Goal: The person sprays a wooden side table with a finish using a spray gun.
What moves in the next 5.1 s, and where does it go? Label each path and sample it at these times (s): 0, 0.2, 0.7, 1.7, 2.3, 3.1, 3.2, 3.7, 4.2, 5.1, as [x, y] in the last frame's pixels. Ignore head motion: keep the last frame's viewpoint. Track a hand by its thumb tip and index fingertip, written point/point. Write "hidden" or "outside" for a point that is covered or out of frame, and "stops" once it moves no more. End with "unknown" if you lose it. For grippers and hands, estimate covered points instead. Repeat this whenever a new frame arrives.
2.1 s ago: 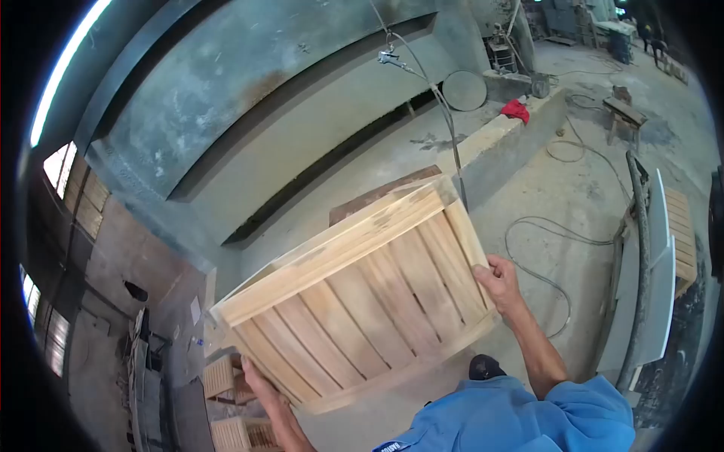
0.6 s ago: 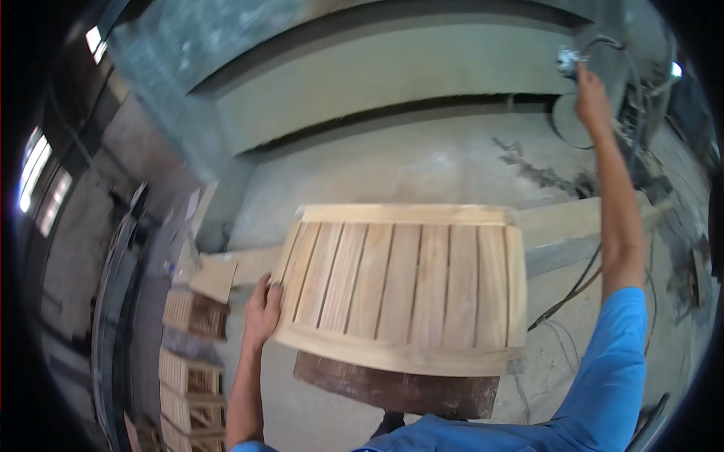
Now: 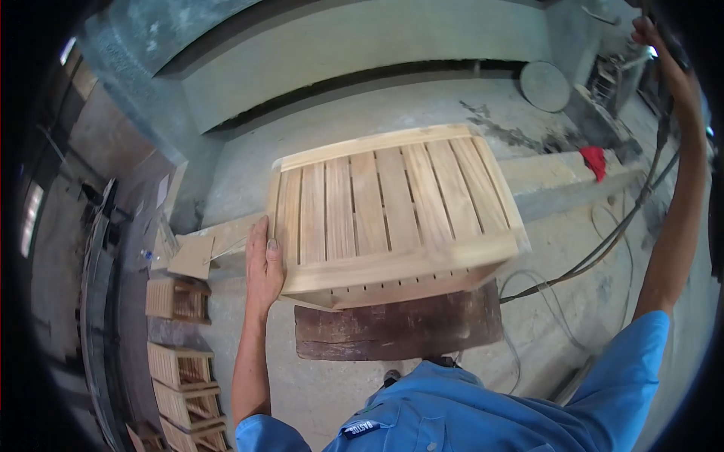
slatted wooden side table: [390, 220] [376, 265] [364, 289] [379, 284] [402, 281] [389, 288] [385, 285] [384, 283] [398, 278] [409, 264]
metal spray gun with hose: hidden [705, 185] [383, 363] [572, 262] [584, 326] [601, 347] [514, 400] [556, 320] [442, 339] [430, 326]
left hand: [272, 243]/[265, 221] [274, 249]/[269, 223] [282, 254]/[269, 231] [305, 300]/[290, 287] [302, 296]/[292, 285] [306, 300]/[292, 285] [308, 308]/[292, 291] [262, 409]/[262, 411] [320, 263]/[281, 240] [316, 260]/[282, 237]
right hand: [650, 28]/[641, 16] [692, 192]/[682, 189] [382, 374]/[390, 329] [564, 278]/[568, 221] [572, 343]/[589, 295] [589, 363]/[603, 316] [496, 423]/[512, 366] [544, 335]/[558, 296] [432, 351]/[431, 321] [422, 336]/[417, 309]

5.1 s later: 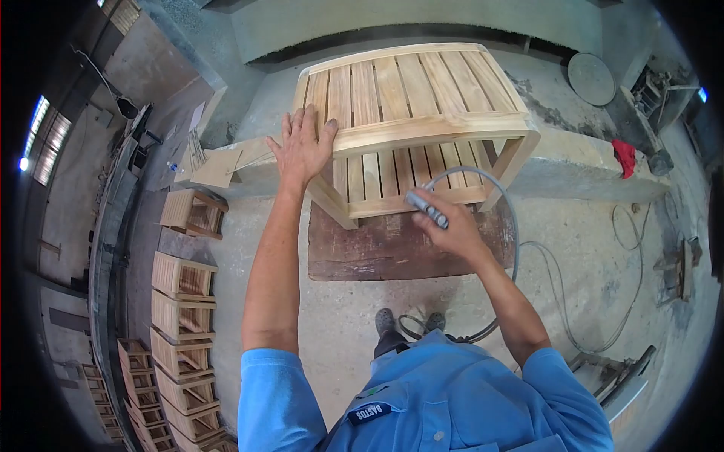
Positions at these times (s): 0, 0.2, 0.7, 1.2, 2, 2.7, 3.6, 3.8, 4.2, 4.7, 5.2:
slatted wooden side table: [413, 127] [412, 127] [410, 128] [418, 129] [415, 132] [416, 133] [415, 133] [413, 134] [423, 133] [422, 136] [433, 136]
metal spray gun with hose: [427, 207] [420, 185] [416, 191] [462, 196] [472, 218] [498, 194] [495, 181] [480, 214] [432, 253] [483, 250] [522, 246]
right hand: [417, 218]/[417, 190] [409, 195]/[411, 169] [407, 201]/[410, 174] [452, 205]/[455, 178] [461, 229]/[465, 200] [488, 200]/[495, 175] [484, 189]/[492, 163] [470, 224]/[474, 196] [423, 271]/[420, 237] [470, 260]/[476, 234] [511, 251]/[522, 227]

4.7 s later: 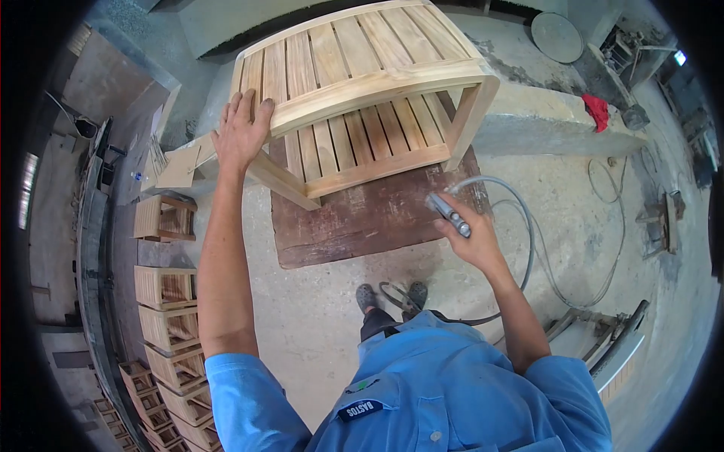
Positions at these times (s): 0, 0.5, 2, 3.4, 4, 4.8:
slatted wooden side table: [362, 96] [385, 88] [341, 63] [327, 55] [317, 47] [335, 68]
metal spray gun with hose: [448, 212] [493, 205] [399, 221] [390, 178] [406, 100] [415, 173]
left hand: [269, 106]/[247, 92] [270, 129]/[252, 107] [237, 51]/[221, 45] [268, 113]/[258, 106] [271, 123]/[257, 116] [256, 126]/[263, 128]
right hand: [435, 225]/[439, 196] [480, 211]/[490, 184] [388, 231]/[403, 208] [378, 192]/[394, 166] [393, 111]/[405, 95] [405, 187]/[420, 164]

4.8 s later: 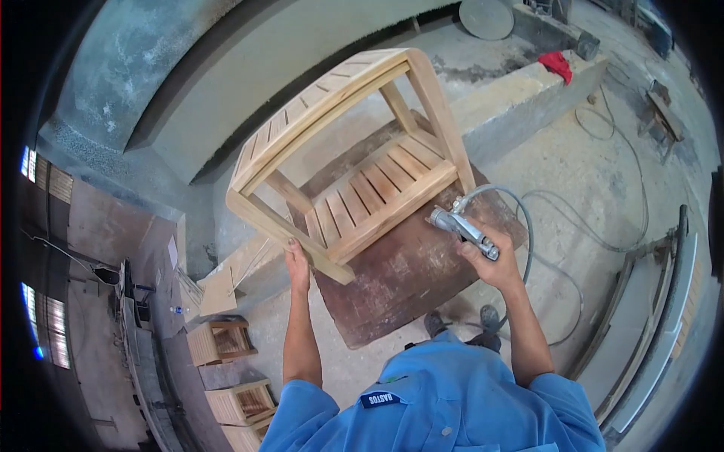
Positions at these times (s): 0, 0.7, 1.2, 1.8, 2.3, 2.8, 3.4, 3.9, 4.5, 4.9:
slatted wooden side table: [351, 167] [362, 180] [363, 189] [466, 264] [465, 278] [463, 261] [448, 268] [448, 268] [430, 253] [370, 246]
metal spray gun with hose: [462, 231] [447, 284] [512, 310] [604, 325] [569, 356] [623, 316] [573, 360] [618, 300] [545, 316] [473, 277]
brown square turntable board: [402, 237] [406, 262] [397, 259] [422, 244] [427, 238] [426, 230] [419, 240] stops
left hand: [289, 239]/[295, 237] [310, 270]/[315, 268] [355, 282]/[349, 277] [432, 291]/[405, 273] [418, 313]/[394, 293] [404, 314]/[381, 294] [436, 350]/[429, 341] [391, 365]/[384, 358] [373, 296]/[356, 282] [378, 297]/[362, 281]
right hand: [460, 246]/[461, 220] [446, 304]/[446, 272] [510, 330]/[510, 295] [609, 345]/[600, 310] [568, 371]/[571, 347] [630, 335]/[620, 295] [570, 384]/[570, 346] [616, 323]/[611, 284] [539, 335]/[543, 300] [462, 296]/[474, 259]

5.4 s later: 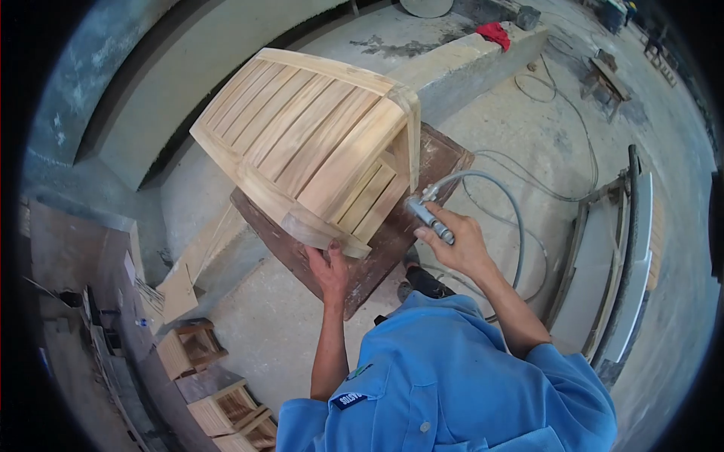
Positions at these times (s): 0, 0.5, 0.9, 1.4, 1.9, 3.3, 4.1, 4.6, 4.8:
slatted wooden side table: [311, 153] [342, 136] [366, 126] [390, 123] [384, 124] [254, 86] stops
metal spray gun with hose: [430, 219] [424, 208] [406, 225] [394, 205] [403, 199] [418, 162] [357, 186] [336, 189] [347, 171]
left hand: [333, 240]/[317, 228] [327, 245]/[318, 236] [326, 248]/[317, 244] [323, 247]/[312, 240] [324, 246]/[316, 243] [202, 119]/[194, 135] [183, 122]/[193, 133] [183, 121]/[194, 129] [191, 115]/[192, 131]
right hand: [418, 235]/[428, 206] [413, 219]/[423, 195] [402, 238]/[400, 217] [392, 216]/[389, 200] [400, 211]/[398, 191] [412, 185]/[419, 153] [350, 208]/[352, 176] [329, 206]/[332, 176] [338, 186]/[344, 162]

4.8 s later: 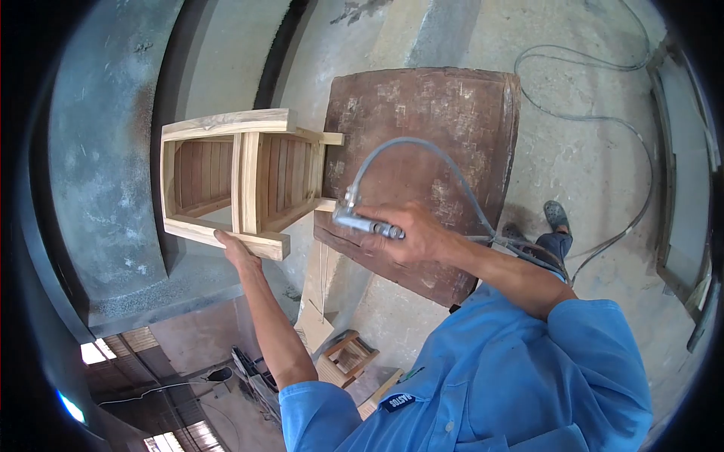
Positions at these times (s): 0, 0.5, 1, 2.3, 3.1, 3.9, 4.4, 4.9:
metal spray gun with hose: [365, 223] [357, 214] [360, 169] [336, 178] [332, 184] [344, 76] [277, 77] [255, 111]
left hand: [216, 230]/[231, 231] [217, 225]/[232, 230] [219, 226]/[230, 229] [218, 225]/[226, 228] [220, 224]/[228, 225] [231, 233]/[235, 236] [249, 248]/[252, 253] [256, 248]/[264, 253]
right hand: [363, 247]/[359, 212] [356, 231]/[353, 202] [356, 184]/[356, 158] [330, 189]/[334, 173] [328, 192]/[330, 180] [337, 81]/[342, 72] [270, 86]/[277, 80] [249, 124]/[256, 120]

